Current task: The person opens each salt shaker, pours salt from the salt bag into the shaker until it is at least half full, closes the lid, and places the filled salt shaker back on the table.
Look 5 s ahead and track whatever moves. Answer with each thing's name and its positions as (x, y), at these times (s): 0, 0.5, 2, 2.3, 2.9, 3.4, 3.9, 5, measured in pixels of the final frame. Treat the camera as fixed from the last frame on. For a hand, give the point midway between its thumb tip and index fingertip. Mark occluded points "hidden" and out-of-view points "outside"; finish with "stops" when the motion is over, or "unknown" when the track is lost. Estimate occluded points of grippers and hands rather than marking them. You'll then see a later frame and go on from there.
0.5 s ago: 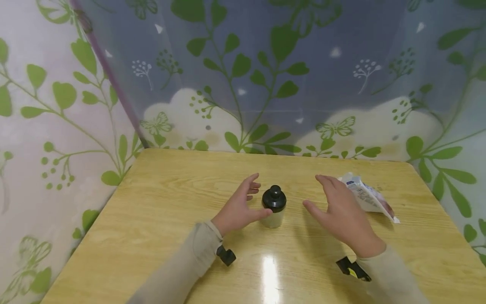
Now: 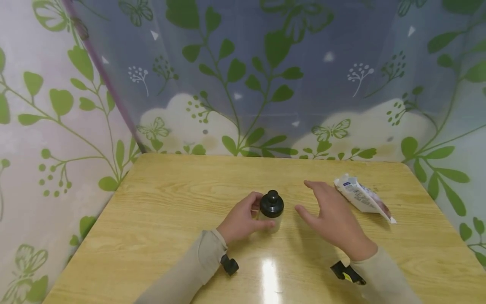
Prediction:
left hand: (272, 208) (272, 213) stops
right hand: (297, 192) (271, 197) (268, 201) stops

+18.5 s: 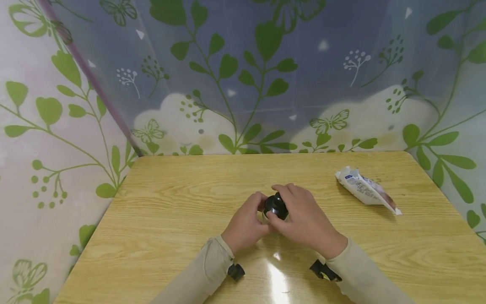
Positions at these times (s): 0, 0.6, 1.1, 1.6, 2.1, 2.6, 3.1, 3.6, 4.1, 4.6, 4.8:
black domed shaker lid with knob: (276, 205) (278, 205) (278, 205) (276, 205) (278, 205) (279, 204) (318, 188) (436, 202) (427, 220) stops
right hand: (270, 197) (277, 194) (275, 194) (274, 194) (274, 196) (277, 194) (320, 180) (431, 190) (425, 206) stops

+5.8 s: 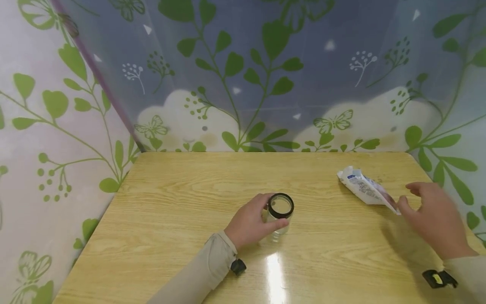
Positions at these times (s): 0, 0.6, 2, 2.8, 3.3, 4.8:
right hand: (395, 190) (390, 194) (385, 198) (274, 194) (272, 193) (275, 206)

